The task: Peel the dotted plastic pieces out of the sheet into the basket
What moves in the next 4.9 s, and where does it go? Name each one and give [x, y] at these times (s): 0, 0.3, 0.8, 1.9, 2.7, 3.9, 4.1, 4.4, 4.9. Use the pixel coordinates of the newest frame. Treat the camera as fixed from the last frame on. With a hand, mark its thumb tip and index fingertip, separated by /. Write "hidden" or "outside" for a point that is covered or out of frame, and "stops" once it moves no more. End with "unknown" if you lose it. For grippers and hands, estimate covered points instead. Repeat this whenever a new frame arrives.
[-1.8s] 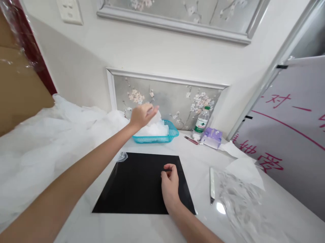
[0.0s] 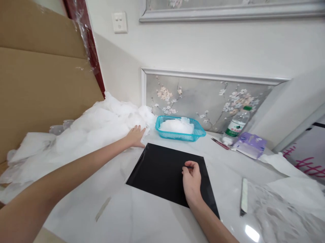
bunch of dotted plastic pieces: hidden hidden hidden hidden [173, 128] [175, 158] [175, 158] [175, 158] [177, 161]
handful of white plastic pieces: hidden hidden hidden hidden hidden [146, 111] [139, 105] [131, 87] [187, 154]
left hand: [144, 145]/[145, 127] [139, 133]/[142, 125] [136, 132]/[129, 137] [154, 126]/[155, 120] [169, 134]/[171, 126] [151, 121]/[153, 118] [139, 106]/[136, 104] [136, 93]/[131, 87] [167, 147]/[174, 144]
right hand: [185, 167]/[186, 164] [185, 167]/[187, 163] [185, 167]/[186, 163] [185, 165]/[185, 162] [185, 165]/[186, 162] [185, 163]/[187, 162] [186, 164]/[187, 162] [185, 164]/[187, 162] [194, 162]/[195, 162]

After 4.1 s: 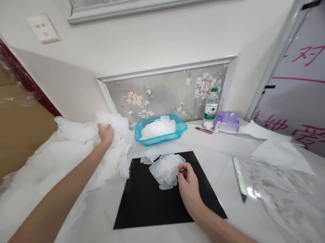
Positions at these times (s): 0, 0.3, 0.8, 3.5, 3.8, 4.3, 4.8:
handful of white plastic pieces: [109, 123] [85, 109] [175, 162] [175, 157] [175, 157] [175, 157] hidden
handful of white plastic pieces: hidden hidden hidden hidden hidden [125, 127] [174, 160]
left hand: [108, 124]/[105, 124] [94, 114]/[84, 109] [151, 164]/[158, 157] [137, 133]/[136, 130] [131, 142]/[131, 135] [126, 132]/[127, 130] [170, 169]/[175, 154]
right hand: [177, 174]/[178, 170] [177, 175]/[178, 171] [184, 171]/[186, 170] [176, 170]/[177, 169] [177, 169]/[177, 169] [177, 171]/[177, 170] [178, 173]/[179, 172]

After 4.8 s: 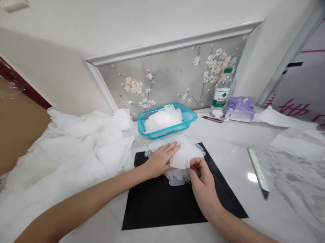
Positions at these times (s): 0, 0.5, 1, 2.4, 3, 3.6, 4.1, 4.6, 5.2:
handful of white plastic pieces: hidden hidden [123, 127] [162, 129] hidden hidden hidden hidden hidden
handful of white plastic pieces: hidden hidden hidden hidden hidden [78, 143] [45, 119] [182, 151] hidden
left hand: [179, 163]/[183, 146] [134, 136]/[132, 131] [125, 131]/[129, 130] [153, 128]/[154, 118] [127, 160]/[118, 148] [73, 137]/[65, 148] outside/[33, 116] [167, 181]/[169, 163] [148, 188]/[139, 200]
right hand: [189, 167]/[191, 166] [188, 168]/[190, 166] [189, 170]/[189, 167] [192, 172]/[192, 169] [192, 174]/[191, 170] stops

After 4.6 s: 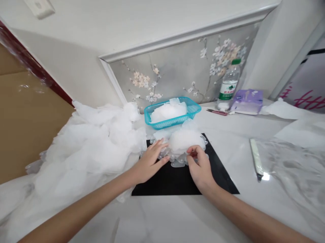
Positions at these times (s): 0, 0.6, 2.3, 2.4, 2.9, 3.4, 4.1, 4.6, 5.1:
large heap of white plastic sheets: [86, 152] [86, 152] [86, 152] [78, 157] [79, 158] [77, 156] [75, 161] stops
left hand: [167, 161]/[170, 148] [152, 165]/[144, 173] [129, 137]/[125, 141] [134, 151]/[129, 139] [115, 145]/[114, 151] [126, 150]/[127, 150] [96, 123]/[99, 124] [161, 159]/[159, 141] [109, 161]/[113, 157]

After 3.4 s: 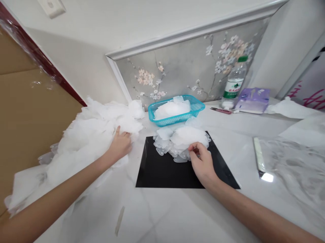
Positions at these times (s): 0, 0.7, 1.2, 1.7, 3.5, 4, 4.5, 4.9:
bunch of dotted plastic pieces: [182, 140] [182, 140] [182, 140] [182, 140] [172, 101] [170, 108] stops
large heap of white plastic sheets: [86, 147] [84, 151] [84, 151] [84, 151] [84, 151] [84, 151] [84, 151] [75, 145]
left hand: [130, 144]/[131, 144] [104, 117]/[106, 118] [164, 153]/[163, 136] [114, 153]/[119, 150] [173, 108]/[171, 99] [164, 122]/[166, 116] [151, 123]/[151, 121] [119, 141]/[112, 129]
right hand: [192, 152]/[189, 151] [191, 152]/[189, 151] [189, 153]/[188, 153] [190, 153]/[188, 152] [177, 100]/[186, 102] [194, 96]/[190, 103] [170, 134]/[173, 129] [173, 127]/[170, 128]

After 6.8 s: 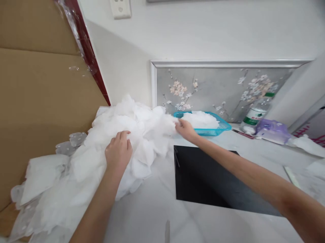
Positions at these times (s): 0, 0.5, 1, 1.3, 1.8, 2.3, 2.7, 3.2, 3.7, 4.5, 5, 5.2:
translucent die-cut plastic sheet: [167, 126] [228, 125] [272, 190] [226, 175] [239, 198] [206, 173] [199, 167] [209, 164] [205, 166] [210, 166] [209, 162] [212, 156]
large heap of white plastic sheets: [112, 152] [121, 133] stops
left hand: [128, 140]/[130, 133] [128, 139]/[130, 133] [163, 155]/[161, 141] [214, 200]/[207, 164] [204, 188]/[203, 172] [148, 139]/[141, 128] [146, 139]/[140, 125] [196, 179]/[196, 170] [190, 155]/[182, 154] [207, 164]/[207, 160] [215, 172]/[206, 166] [209, 165]/[203, 168]
right hand: [174, 124]/[175, 126] [256, 115]/[250, 122] [279, 173]/[283, 170] [248, 201]/[230, 184] [261, 190]/[256, 182] [254, 185]/[246, 181] [236, 171]/[237, 150] [238, 147]/[232, 148] [244, 173]/[238, 166] [233, 159]/[233, 163] [234, 158]/[231, 159] [245, 154]/[244, 158]

